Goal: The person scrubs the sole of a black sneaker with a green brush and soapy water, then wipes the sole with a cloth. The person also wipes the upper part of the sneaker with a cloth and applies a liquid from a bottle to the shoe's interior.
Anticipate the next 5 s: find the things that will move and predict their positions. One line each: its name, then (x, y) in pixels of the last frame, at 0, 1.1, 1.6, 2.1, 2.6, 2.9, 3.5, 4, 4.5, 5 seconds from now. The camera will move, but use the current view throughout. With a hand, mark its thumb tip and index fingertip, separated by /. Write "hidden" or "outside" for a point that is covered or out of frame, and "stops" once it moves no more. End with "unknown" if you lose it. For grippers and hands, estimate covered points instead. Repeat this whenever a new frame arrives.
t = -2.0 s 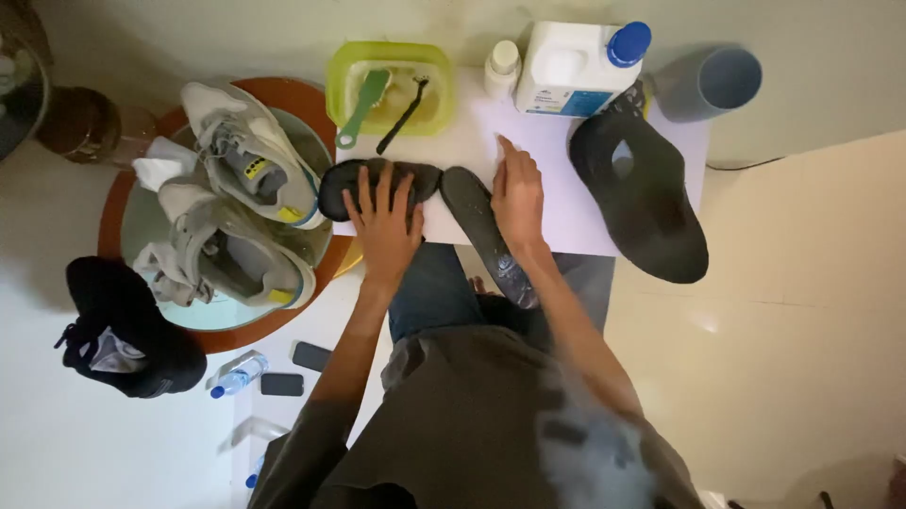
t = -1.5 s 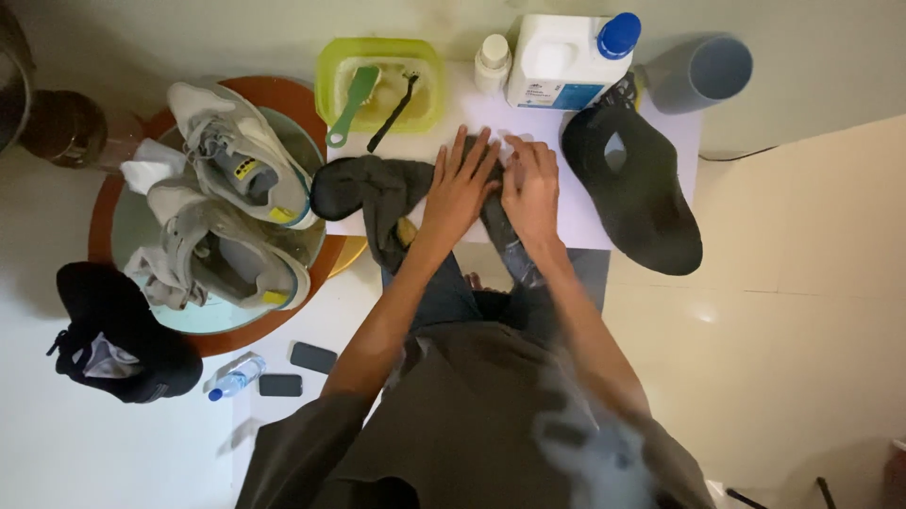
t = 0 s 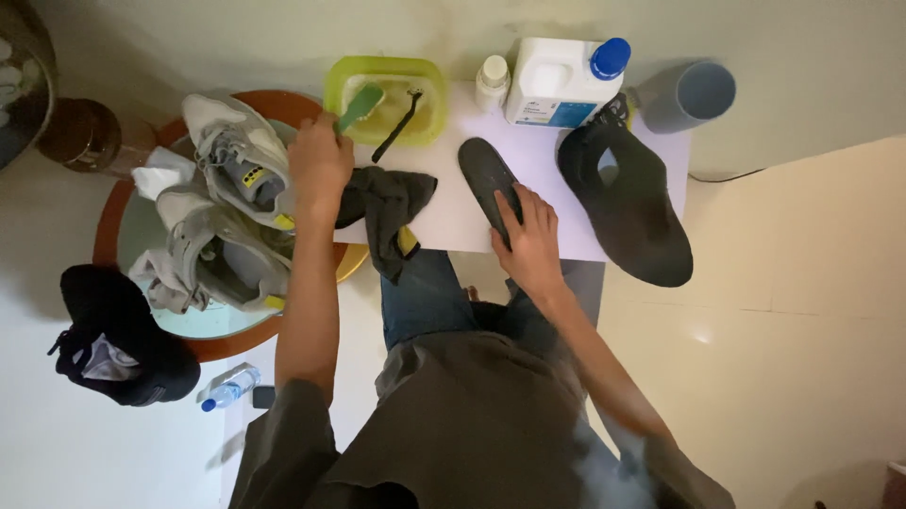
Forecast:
green scrub brush: (354, 110) (368, 115) (483, 192) (496, 216) (488, 202) (490, 218) (474, 175) (494, 209) (484, 213) (483, 231)
left hand: (339, 134)/(333, 122) (369, 158)/(362, 132) (456, 202)/(457, 211) (490, 226)/(466, 234) (480, 208)/(452, 231) (476, 226)/(455, 246) (463, 185)/(451, 204) (485, 217)/(463, 236) (475, 228)/(453, 246) (473, 246)/(452, 263)
right hand: (496, 228)/(497, 193) (496, 229)/(514, 190) (499, 225)/(523, 196) (499, 226)/(525, 210) (503, 228)/(527, 213) (502, 230)/(527, 215) (503, 229)/(527, 215) (505, 228)/(526, 213) (495, 235)/(528, 209) (495, 234)/(528, 205)

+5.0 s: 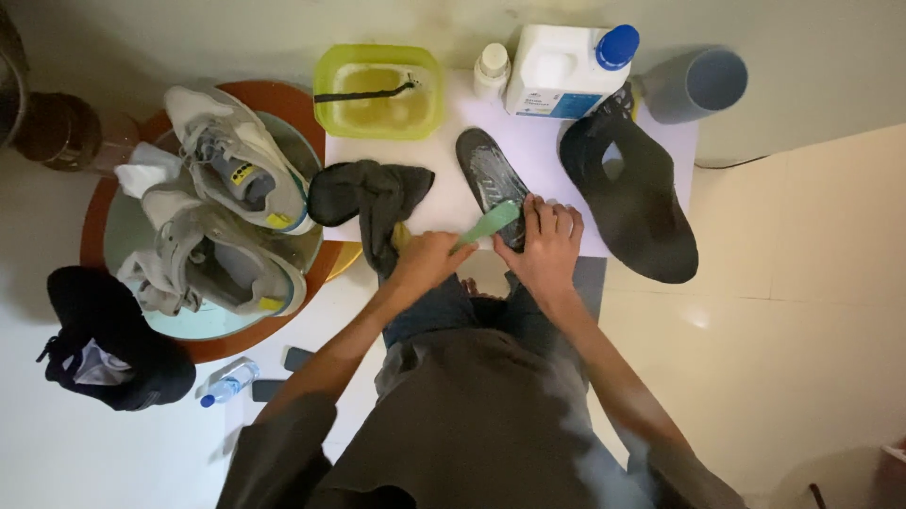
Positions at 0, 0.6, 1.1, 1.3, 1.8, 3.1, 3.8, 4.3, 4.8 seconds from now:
green scrub brush: (483, 228) (459, 196) (458, 198) (453, 195) (483, 210) (431, 156) (451, 157) (467, 169) (449, 158)
left hand: (473, 243)/(451, 260) (438, 201)/(426, 224) (444, 186)/(431, 195) (442, 181)/(430, 188) (479, 201)/(460, 206) (428, 169)/(409, 185) (450, 160)/(441, 163) (459, 180)/(445, 187) (445, 172)/(433, 181)
right hand: (495, 230)/(529, 200) (505, 224)/(525, 187) (528, 205)/(518, 183) (527, 204)/(517, 184) (528, 205)/(516, 184) (520, 220)/(513, 186) (518, 215)/(516, 185) (505, 216)/(524, 187) (508, 213)/(524, 197)

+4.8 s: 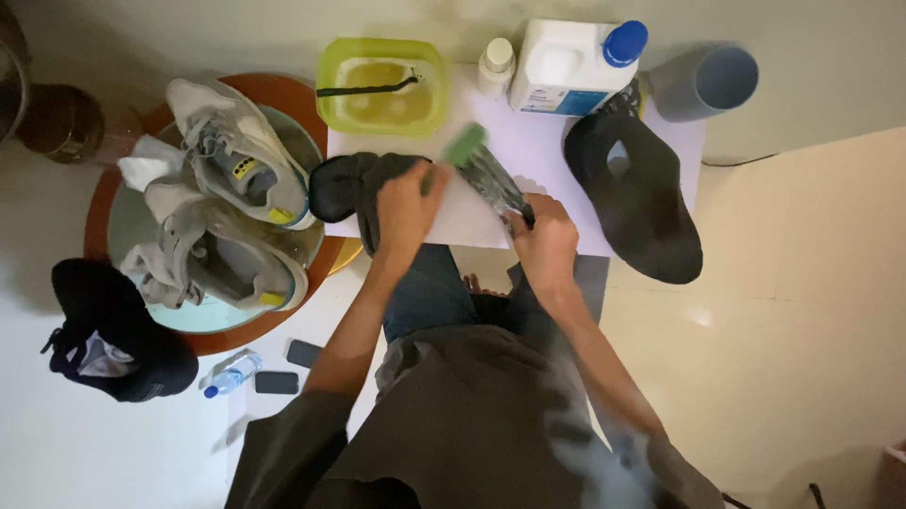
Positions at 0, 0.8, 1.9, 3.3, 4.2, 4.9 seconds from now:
black insole: (507, 194) (508, 195) (519, 198) (529, 201) (528, 216) (517, 219)
green scrub brush: (452, 157) (495, 197) (445, 169) (433, 185) (437, 176) (443, 205)
left hand: (447, 171)/(435, 179) (485, 208)/(474, 208) (430, 186)/(432, 193) (414, 187)/(423, 204) (424, 175)/(420, 191) (427, 177)/(409, 211)
right hand: (511, 213)/(528, 197) (514, 208)/(534, 195) (493, 202)/(512, 163) (496, 204)/(483, 154) (511, 215)/(505, 179) (500, 225)/(484, 192)

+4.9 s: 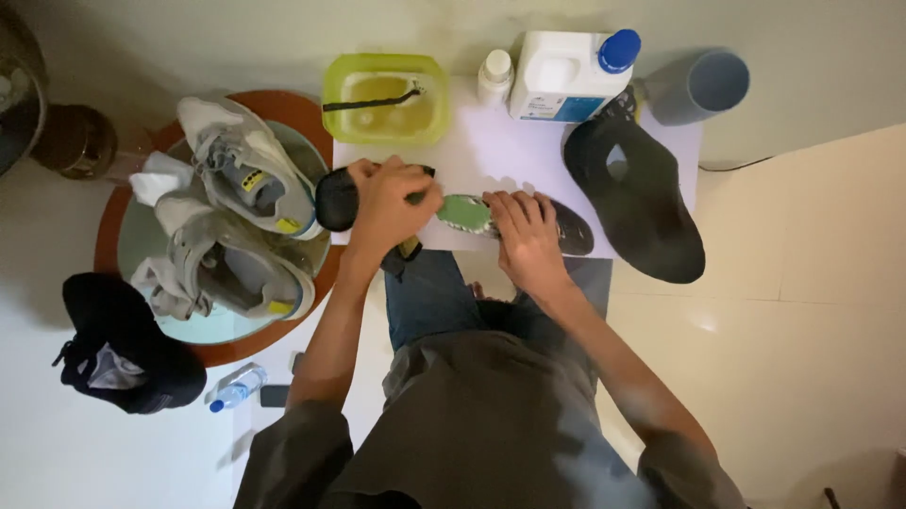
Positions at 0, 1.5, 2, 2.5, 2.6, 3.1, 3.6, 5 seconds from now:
black insole: (521, 221) (529, 203) (518, 211) (523, 217) (525, 219) (512, 227) (483, 208) (497, 178)
green scrub brush: (449, 208) (451, 174) (472, 179) (491, 211) (483, 190) (487, 224) (427, 205) (490, 213)
left hand: (433, 181)/(415, 213) (420, 149)/(401, 192) (457, 161)/(457, 201) (482, 191)/(480, 226) (458, 179)/(467, 200) (483, 201)/(472, 234) (407, 189)/(410, 229) (484, 228)/(482, 207)
right hand: (504, 228)/(487, 194) (529, 203)/(507, 179) (526, 202)/(512, 184) (524, 224)/(509, 196) (528, 226)/(520, 202) (510, 226)/(507, 207) (487, 219)/(461, 201) (512, 221)/(525, 194)

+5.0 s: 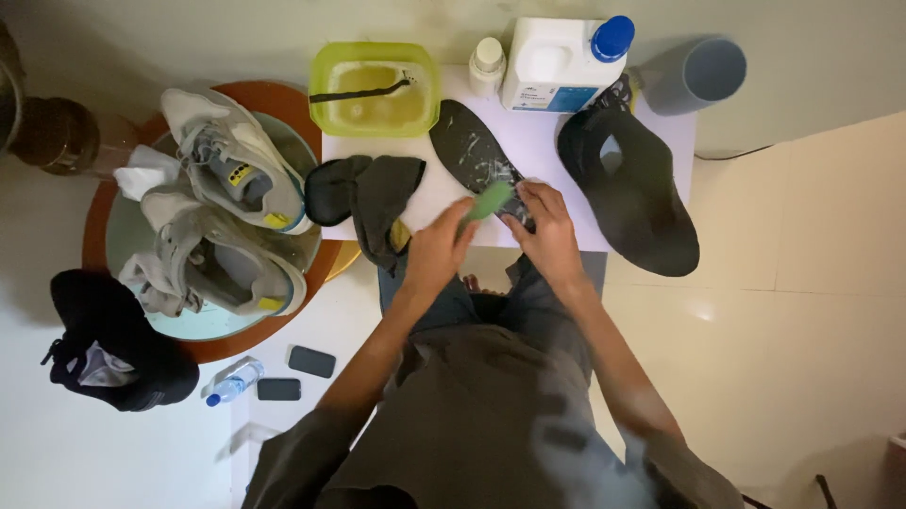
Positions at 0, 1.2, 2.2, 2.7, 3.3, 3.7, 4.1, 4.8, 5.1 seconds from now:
green scrub brush: (481, 208) (493, 179) (492, 213) (448, 168) (454, 190) (452, 184) (457, 181) (479, 165) (459, 164)
left hand: (475, 223)/(473, 202) (481, 209)/(486, 197) (484, 235)/(483, 226) (440, 193)/(439, 182) (451, 218)/(448, 208) (444, 215)/(440, 194) (453, 211)/(450, 205) (466, 186)/(465, 176) (457, 192)/(453, 178)
right hand: (505, 215)/(517, 188) (518, 224)/(527, 211) (522, 225)/(532, 207) (523, 225)/(533, 211) (518, 217)/(526, 211) stops

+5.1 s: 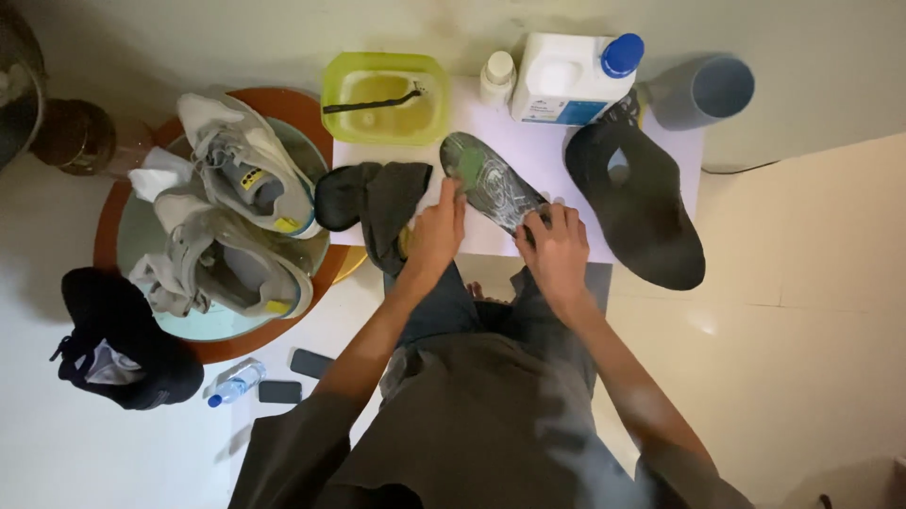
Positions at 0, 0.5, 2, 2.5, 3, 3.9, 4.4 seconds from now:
green scrub brush: (466, 174) (440, 167) (496, 213) (493, 226) (469, 194) (541, 230) (517, 202)
left hand: (463, 201)/(460, 188) (448, 195)/(434, 170) (488, 241)/(487, 215) (484, 253)/(484, 228) (462, 217)/(465, 198) (536, 248)/(537, 230) (512, 223)/(513, 210)
right hand: (524, 228)/(533, 226) (524, 230)/(532, 230) (525, 238)/(534, 230) (528, 230)/(534, 216) (533, 235)/(548, 208) (539, 246)/(563, 232) (540, 251)/(560, 248)

